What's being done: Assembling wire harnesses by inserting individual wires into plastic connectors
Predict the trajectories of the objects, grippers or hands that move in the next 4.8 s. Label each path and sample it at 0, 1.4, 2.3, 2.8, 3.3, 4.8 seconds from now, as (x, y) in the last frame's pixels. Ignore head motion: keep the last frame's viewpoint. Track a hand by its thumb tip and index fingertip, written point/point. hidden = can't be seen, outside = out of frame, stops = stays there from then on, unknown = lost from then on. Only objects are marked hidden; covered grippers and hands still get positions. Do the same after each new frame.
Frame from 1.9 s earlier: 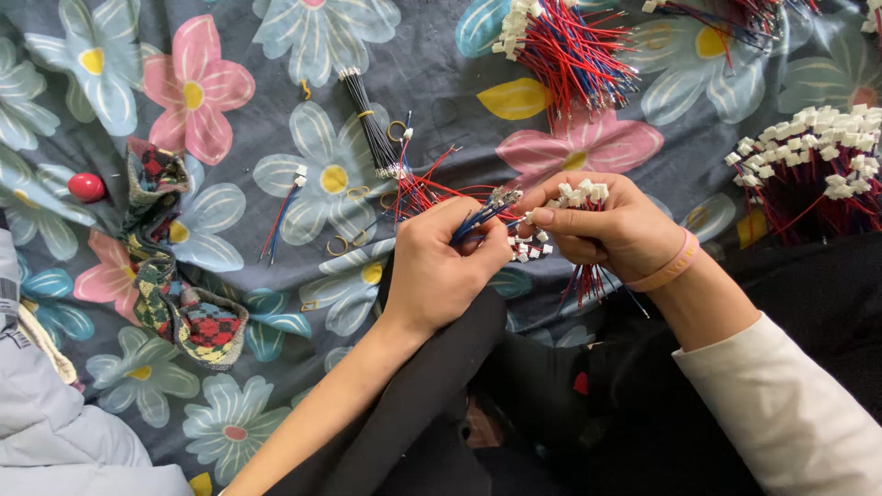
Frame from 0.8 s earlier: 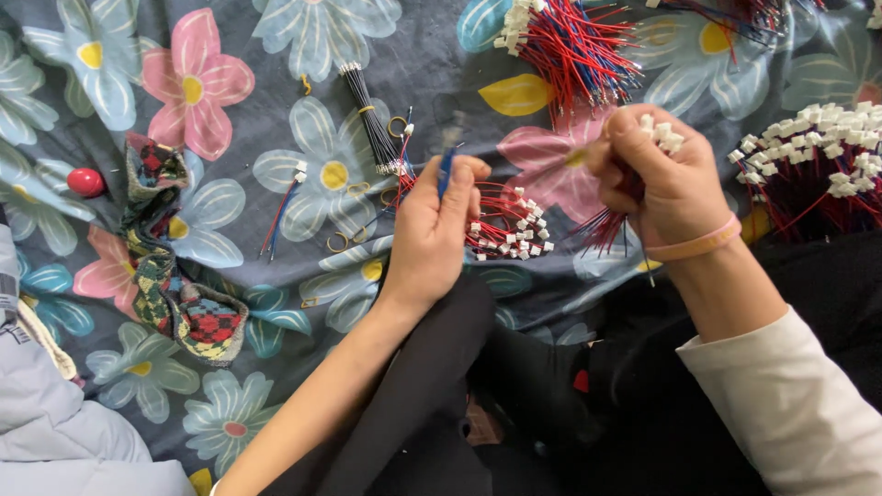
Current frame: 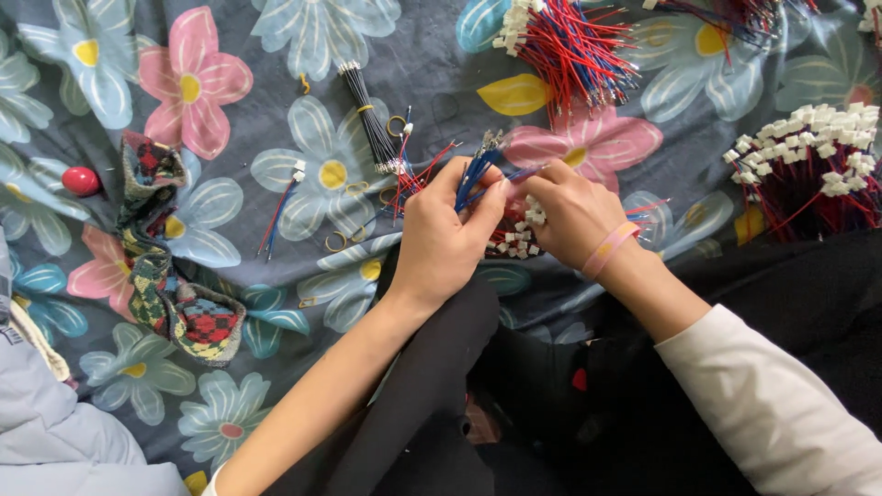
bundle of blue wires: (475, 168) (481, 189) (493, 208) (491, 205) (505, 212) (421, 164)
bunch of red and blue wires with white connectors: (558, 216) (568, 196) (585, 199) (584, 201) (584, 200) (612, 183)
left hand: (504, 185)/(500, 187) (507, 203)/(507, 202) (510, 212)/(500, 226) (503, 210)/(490, 233) (508, 217)/(494, 227) (443, 158)/(473, 181)
right hand: (533, 218)/(523, 201) (514, 211)/(511, 183) (539, 186)/(534, 186) (533, 185)/(530, 185) (532, 180)/(525, 184) (600, 114)/(571, 155)

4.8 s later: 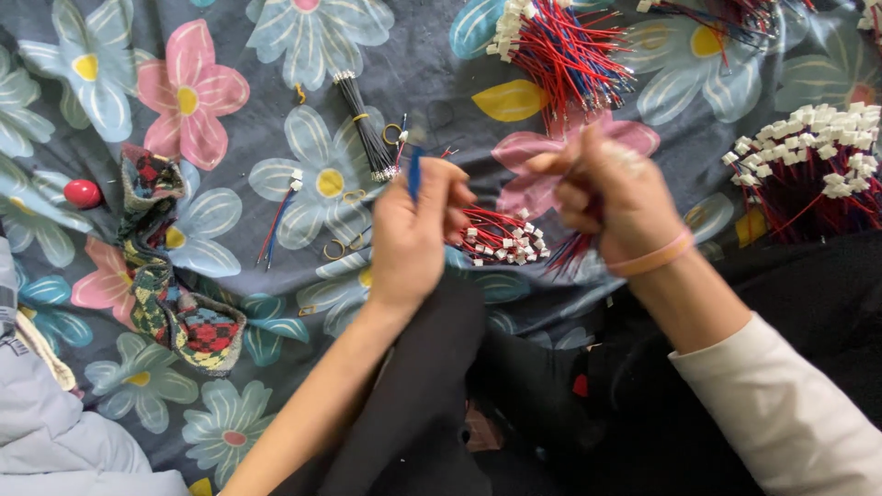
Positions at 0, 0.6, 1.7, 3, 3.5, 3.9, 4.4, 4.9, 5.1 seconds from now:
bundle of blue wires: (415, 171) (416, 179) (462, 182) (474, 195) (466, 190) (428, 165) (440, 167) (466, 195) (475, 198)
bunch of red and blue wires with white connectors: (606, 186) (583, 202) (582, 200) (575, 207) (573, 206) (615, 173) (551, 230) (567, 199) (577, 198)
left hand: (435, 164)/(467, 186) (457, 193)/(448, 204) (486, 200)/(486, 200) (486, 208)/(487, 226) (497, 208)/(493, 222) (450, 163)/(481, 178) (468, 181)/(464, 188) (495, 209)/(490, 208) (502, 213)/(497, 209)
right hand: (592, 117)/(565, 159) (528, 195)/(511, 182) (532, 197)/(522, 179) (526, 203)/(514, 187) (525, 200)/(514, 187) (584, 141)/(552, 145) (536, 241)/(534, 218) (522, 212)/(525, 193) (532, 206)/(528, 193)

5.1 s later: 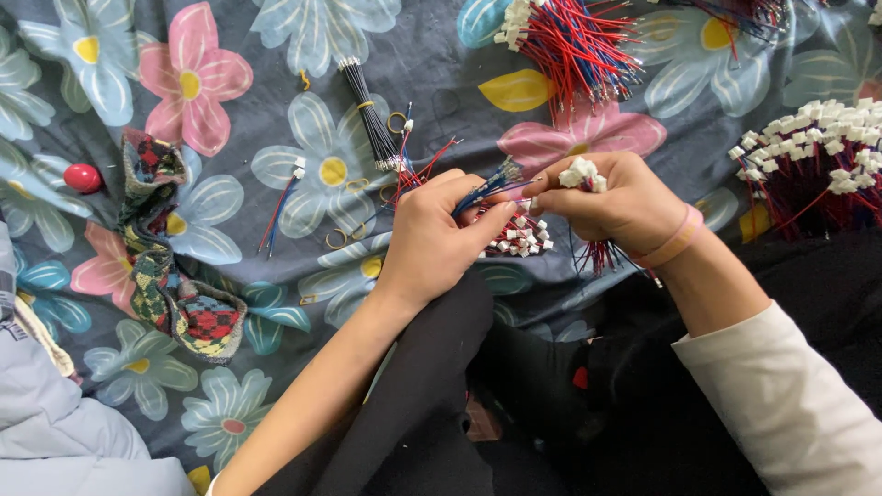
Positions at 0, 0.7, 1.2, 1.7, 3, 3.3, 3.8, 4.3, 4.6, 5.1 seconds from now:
bundle of blue wires: (482, 190) (483, 187) (488, 178) (489, 175) (440, 168) (550, 215) (484, 179) (452, 163) (379, 149) (368, 148)
bunch of red and blue wires with white connectors: (584, 193) (585, 194) (579, 190) (584, 189) (629, 148) (574, 162) (533, 206) (593, 92) (566, 0) hidden
left hand: (509, 206)/(505, 202) (507, 211)/(504, 218) (530, 194)/(527, 208) (520, 191)/(519, 208) (465, 158)/(483, 178) (572, 244)/(560, 207) (520, 183)/(524, 196) (466, 166)/(494, 154) (390, 147)/(394, 128) (397, 156)/(387, 164)
right hand: (539, 200)/(535, 187) (537, 204)/(529, 191) (534, 182)/(520, 178) (552, 166)/(536, 178) (630, 82)/(603, 112) (566, 128)/(541, 142) (525, 172)/(506, 194) (546, 125)/(601, 0) (527, 60)/outside (453, 177)/(451, 171)

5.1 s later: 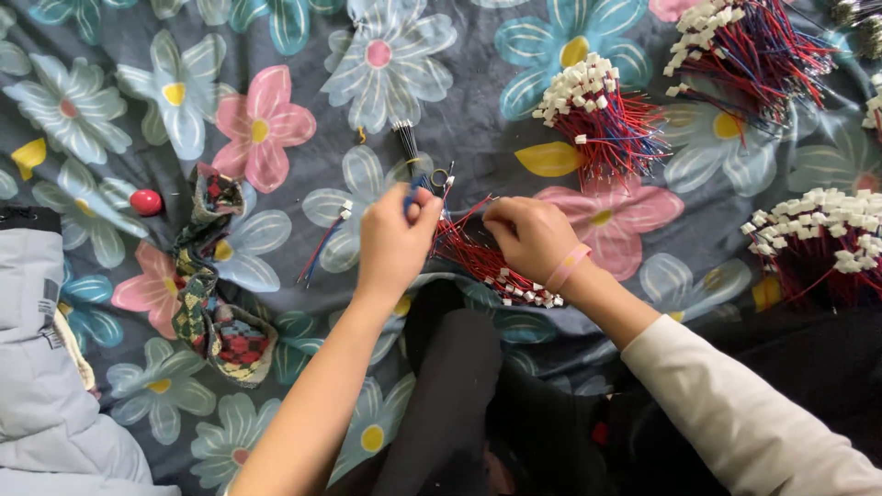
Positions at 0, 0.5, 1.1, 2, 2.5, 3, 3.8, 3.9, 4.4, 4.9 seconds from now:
bundle of blue wires: (415, 194) (430, 200) (470, 204) (535, 230) (526, 220) (520, 221) (531, 224) (530, 229) (520, 227) (536, 241)
left hand: (440, 204)/(430, 210) (448, 213)/(440, 216) (490, 217)/(480, 218) (546, 236)/(546, 234) (546, 253)/(544, 253) (544, 250)/(541, 257) (560, 234)/(561, 235) (555, 225)/(564, 230) (541, 239)/(543, 240) (546, 248)/(552, 242)
right hand: (485, 226)/(484, 220) (503, 208)/(494, 191) (515, 258)/(511, 241) (573, 240)/(563, 235) (570, 239)/(559, 234) (568, 235)/(557, 228) (566, 232)/(555, 227) (568, 229)/(557, 224) (574, 236)/(564, 220) (577, 234)/(566, 229)

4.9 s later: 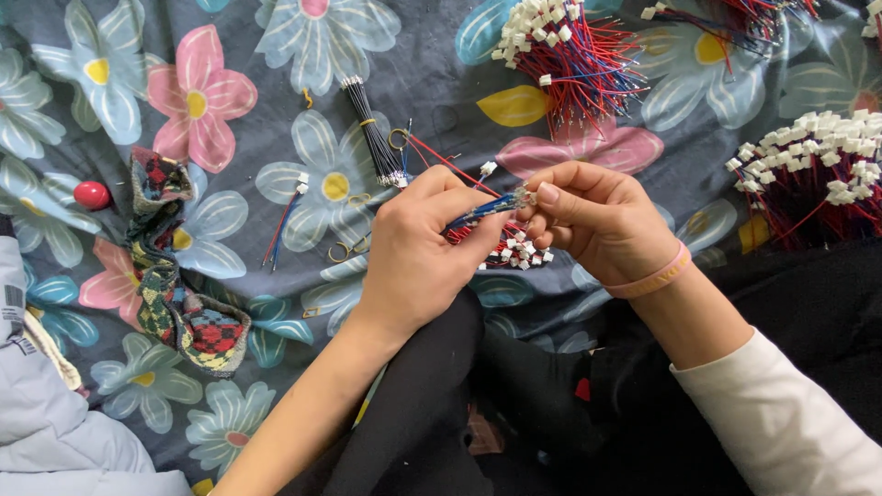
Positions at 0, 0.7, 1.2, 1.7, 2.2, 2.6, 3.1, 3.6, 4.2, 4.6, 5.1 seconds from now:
bundle of blue wires: (488, 209) (487, 202) (472, 194) (473, 195) (488, 193) (491, 194) (496, 197) (470, 181) (479, 189) (492, 199) (497, 209)
small bunch of wires with white connectors: (488, 169) (494, 168) (489, 168) (484, 168) (492, 149) (491, 150) (498, 157) (477, 147) (492, 154) (505, 161) (513, 171)
left hand: (499, 216)/(505, 208) (510, 207)/(509, 206) (488, 213)/(489, 206) (496, 214)/(495, 207) (503, 202)/(491, 199) (505, 206)/(485, 197) (507, 208)/(492, 203) (484, 192)/(478, 193) (496, 209)/(488, 207) (498, 215)/(492, 217) (503, 220)/(500, 219)
right hand: (540, 194)/(529, 189) (532, 196)/(520, 183) (525, 211)/(531, 200) (516, 222)/(517, 194) (525, 224)/(524, 198) (528, 217)/(524, 193) (518, 225)/(514, 200) (536, 245)/(541, 233) (538, 212)/(534, 193) (541, 205)/(531, 190) (542, 206)/(534, 191)

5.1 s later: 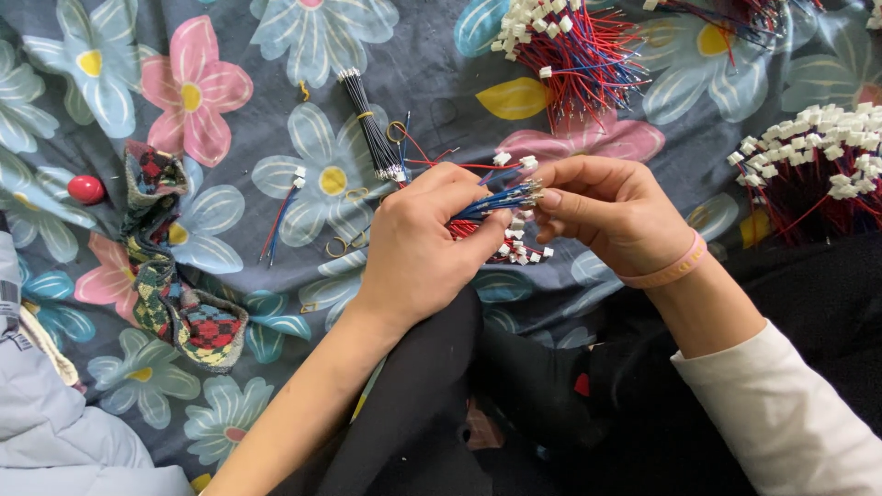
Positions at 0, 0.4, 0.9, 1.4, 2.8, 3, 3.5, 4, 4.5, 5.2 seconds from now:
bundle of blue wires: (496, 201) (499, 200) (490, 180) (485, 179) (489, 182) (493, 184) (462, 179) (489, 190) (506, 203) (493, 204)
small bunch of wires with white connectors: (513, 163) (516, 163) (512, 151) (485, 129) (485, 134) (490, 135) (465, 125) (483, 132) (503, 139) (515, 157)
left hand: (502, 213)/(499, 212) (508, 214)/(499, 211) (496, 186)/(502, 185) (502, 188)/(488, 193) (501, 195)/(486, 199) (504, 195)/(495, 195) (485, 192)/(478, 187) (500, 200)/(491, 200) (508, 211)/(503, 210) (512, 218)/(505, 221)
right hand: (542, 199)/(533, 183) (533, 202)/(528, 186) (541, 181)/(536, 170) (517, 204)/(505, 200) (526, 202)/(515, 181) (529, 194)/(520, 174) (500, 246)/(505, 232) (531, 201)/(524, 186) (544, 189)/(537, 192) (541, 192)/(536, 201)

